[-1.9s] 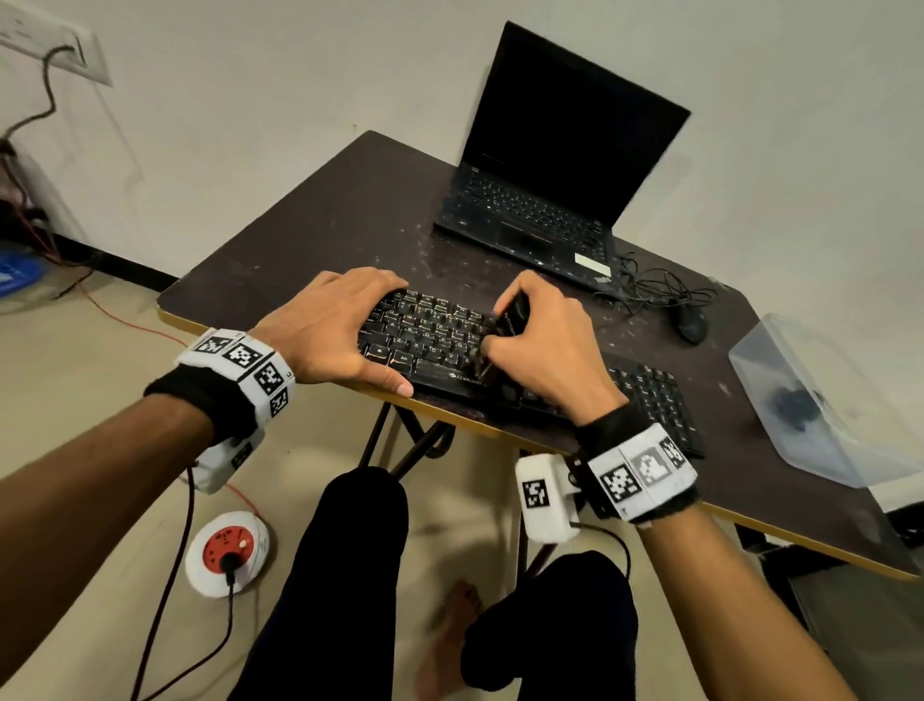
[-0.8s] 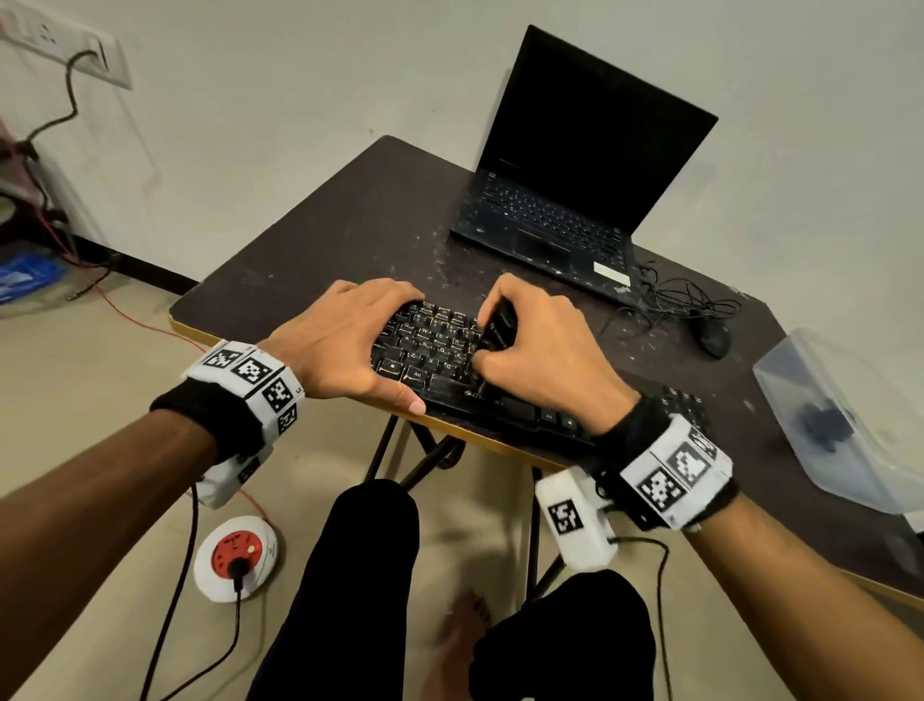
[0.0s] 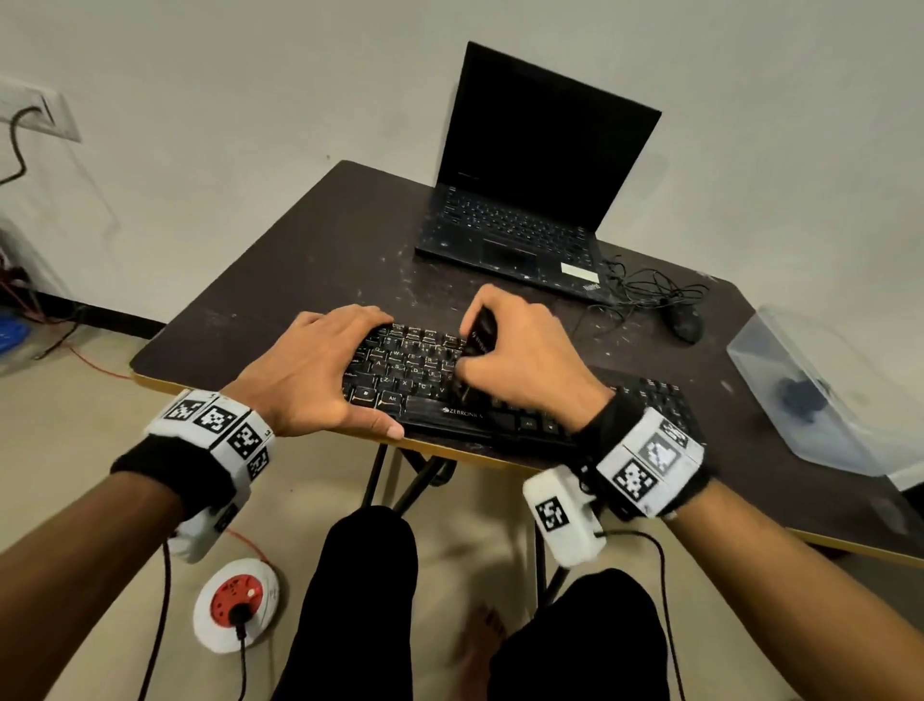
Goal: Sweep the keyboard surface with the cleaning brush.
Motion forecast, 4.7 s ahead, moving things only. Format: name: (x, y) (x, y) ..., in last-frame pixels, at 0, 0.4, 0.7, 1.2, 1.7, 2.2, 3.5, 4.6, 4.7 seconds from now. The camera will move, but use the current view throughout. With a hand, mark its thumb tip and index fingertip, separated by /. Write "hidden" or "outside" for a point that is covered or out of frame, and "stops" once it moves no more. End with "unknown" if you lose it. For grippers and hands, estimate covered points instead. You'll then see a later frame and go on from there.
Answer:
black cleaning brush: (476, 347) (470, 364) (485, 350) (484, 339) (471, 342) (494, 308) (504, 313) (489, 296) (479, 313)
right hand: (467, 361)/(466, 334) (456, 380)/(458, 350) (467, 364)/(471, 332) (474, 346)/(474, 323) (467, 349)/(462, 326) (470, 327)/(492, 266) (486, 334)/(495, 283) (474, 315)/(483, 270) (463, 326)/(474, 282)

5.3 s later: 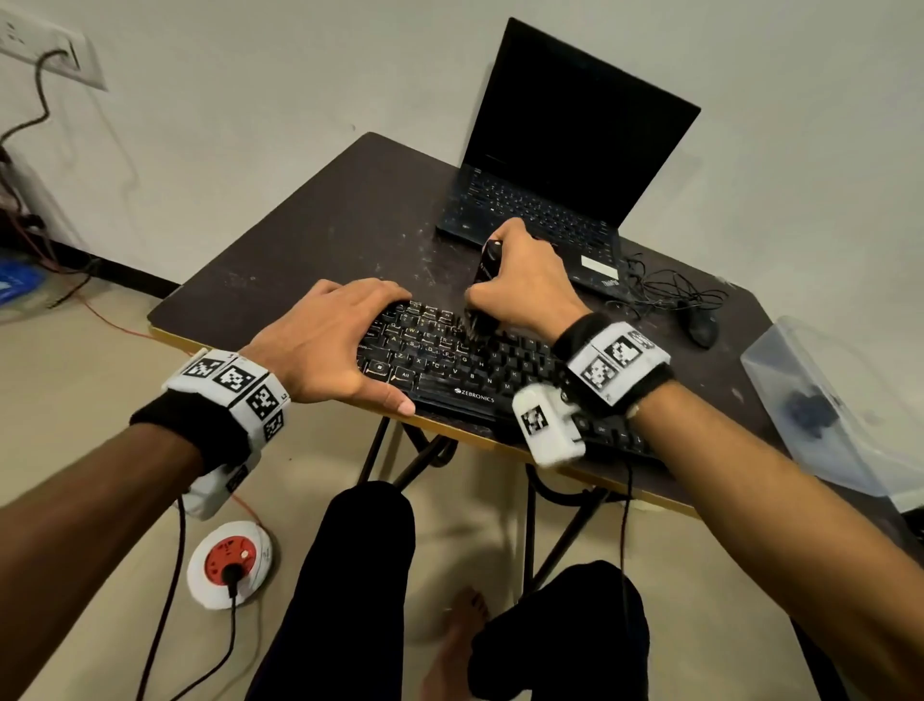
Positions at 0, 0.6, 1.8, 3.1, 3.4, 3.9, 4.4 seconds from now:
black cleaning brush: (485, 283) (487, 278) (476, 277) (478, 283) (484, 288) (486, 292) (482, 306)
right hand: (477, 289)/(493, 250) (481, 281)/(485, 257) (463, 285)/(467, 256) (468, 296)/(469, 265) (474, 301)/(476, 273) (474, 302)/(480, 272) (467, 317)/(474, 285)

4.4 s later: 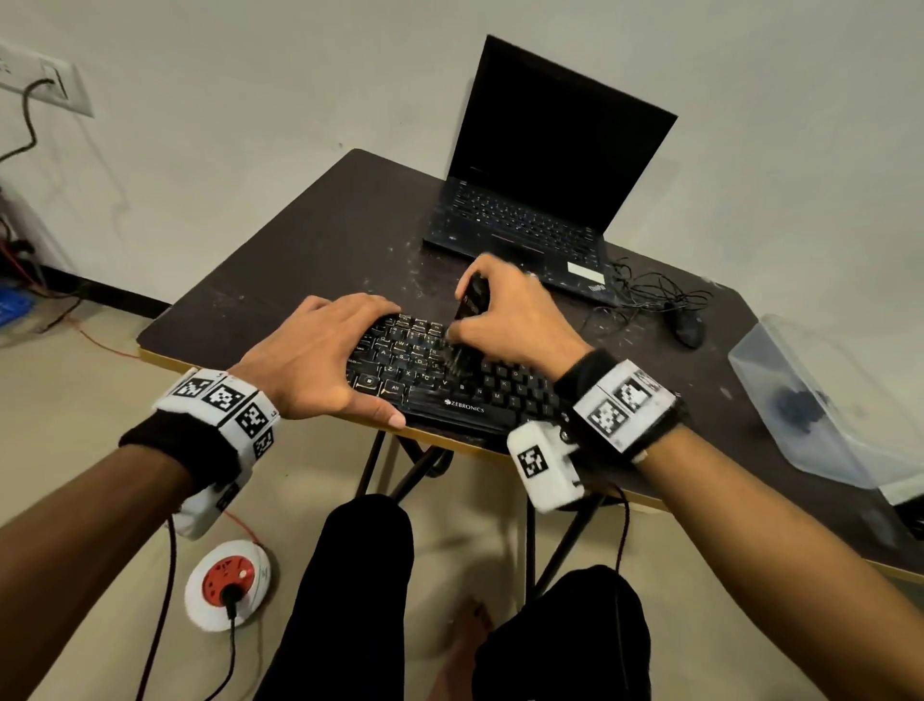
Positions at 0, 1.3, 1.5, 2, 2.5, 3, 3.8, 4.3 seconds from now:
black cleaning brush: (469, 317) (464, 324) (457, 334) (465, 322) (464, 295) (454, 322) (443, 329) (451, 327)
right hand: (455, 327)/(461, 296) (446, 351)/(442, 309) (438, 358)/(436, 315) (453, 337)/(452, 304) (449, 307)/(456, 276) (441, 333)/(444, 300) (426, 342)/(428, 305) (428, 344)/(430, 307)

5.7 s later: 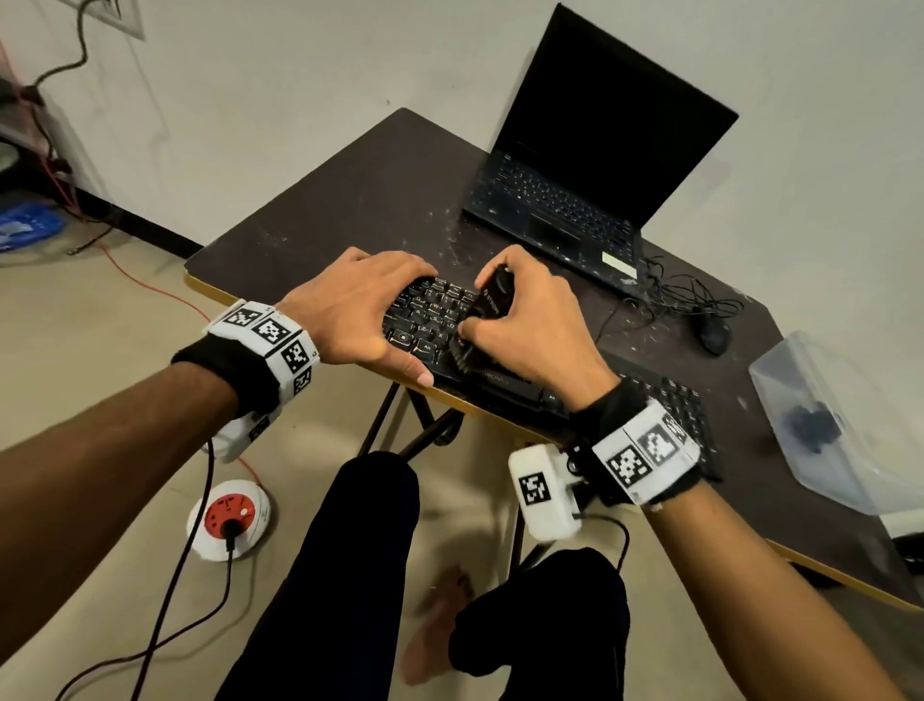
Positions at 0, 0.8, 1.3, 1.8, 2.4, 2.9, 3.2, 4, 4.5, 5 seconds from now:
black cleaning brush: (488, 309) (485, 308) (481, 287) (476, 288) (491, 272) (477, 267) (484, 263) (489, 266) (485, 272) (511, 268)
right hand: (465, 323)/(478, 284) (467, 318)/(478, 280) (461, 298)/(475, 263) (453, 300)/(465, 263) (470, 283)/(482, 251) (458, 271)/(469, 241) (466, 270)/(477, 240) (472, 278)/(480, 247) (467, 283)/(477, 250) (497, 274)/(508, 246)

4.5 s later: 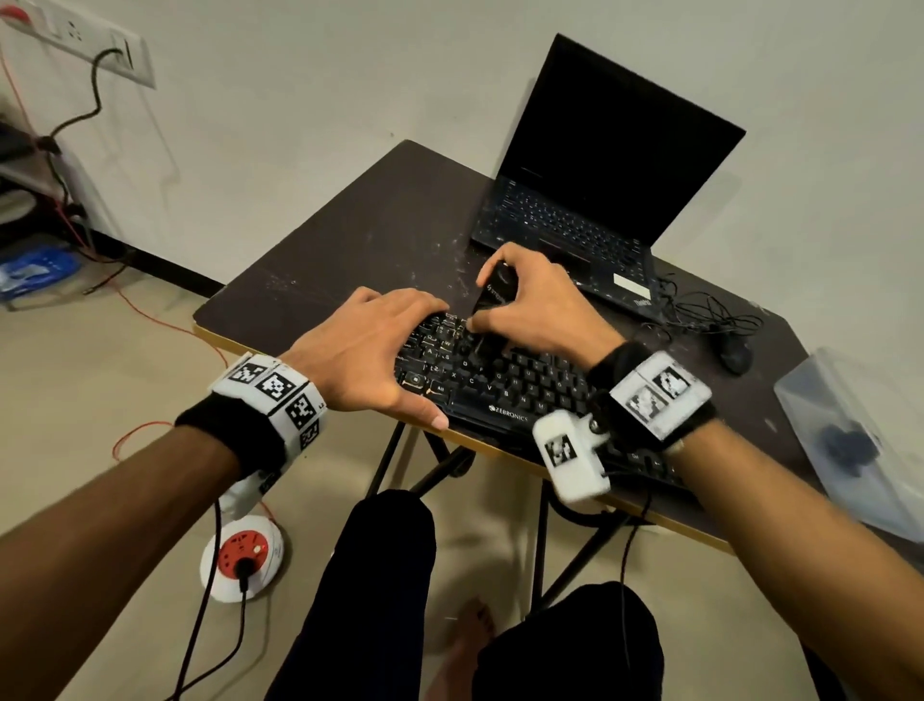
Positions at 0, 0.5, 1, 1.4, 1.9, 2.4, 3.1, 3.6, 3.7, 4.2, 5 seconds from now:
black cleaning brush: (494, 304) (520, 297) (485, 303) (486, 275) (479, 278) (467, 296) (472, 296) (480, 292) (479, 292) (472, 270) (467, 271)
left hand: (448, 420)/(445, 307) (447, 420)/(444, 306) (446, 419)/(443, 306) (447, 418)/(442, 301) (449, 417)/(441, 302) (450, 418)/(441, 304) (442, 418)/(433, 284) (421, 416)/(422, 284) (421, 415)/(418, 287) (417, 408)/(412, 286) (423, 406)/(414, 288)
right hand: (476, 316)/(484, 282) (506, 303)/(516, 275) (472, 310)/(479, 277) (471, 283)/(478, 256) (463, 285)/(467, 262) (454, 302)/(458, 272) (454, 302)/(458, 273) (463, 298)/(466, 271) (463, 303)/(466, 275) (459, 279)/(463, 251) (451, 283)/(456, 251)

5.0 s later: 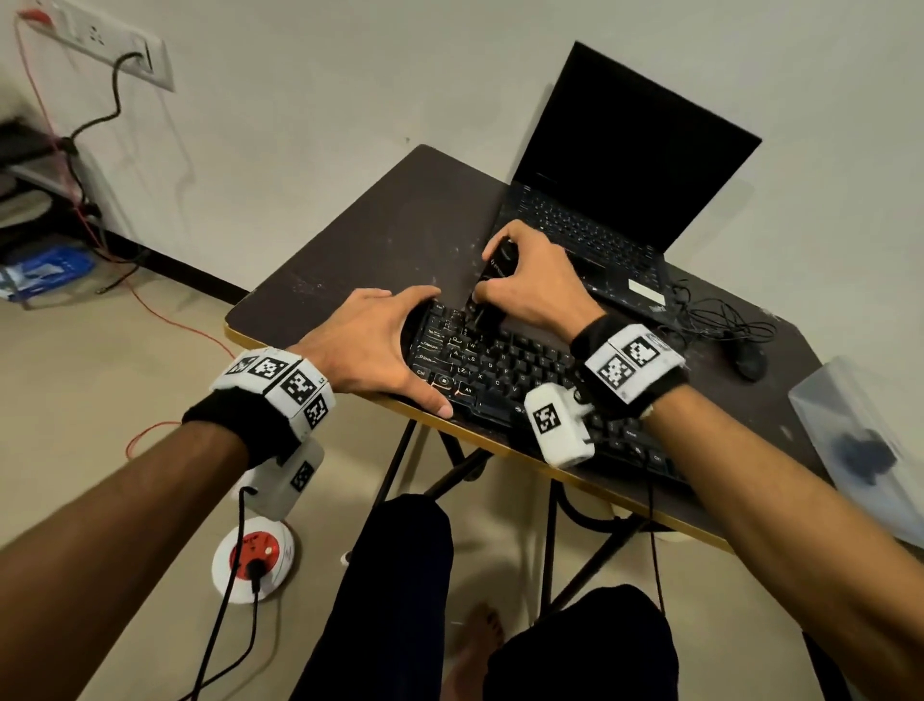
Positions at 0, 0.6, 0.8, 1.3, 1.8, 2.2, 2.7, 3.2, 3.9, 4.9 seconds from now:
black cleaning brush: (495, 280) (468, 284) (458, 281) (451, 285) (459, 303) (511, 296) (496, 320) (475, 325) (490, 314) (495, 346)
right hand: (479, 292)/(484, 261) (457, 291)/(461, 261) (445, 286)/(450, 258) (434, 293)/(443, 263) (451, 311)/(450, 279) (489, 305)/(497, 274) (479, 332)/(482, 296) (461, 340)/(461, 303) (473, 328)/(476, 292) (474, 365)/(479, 325)

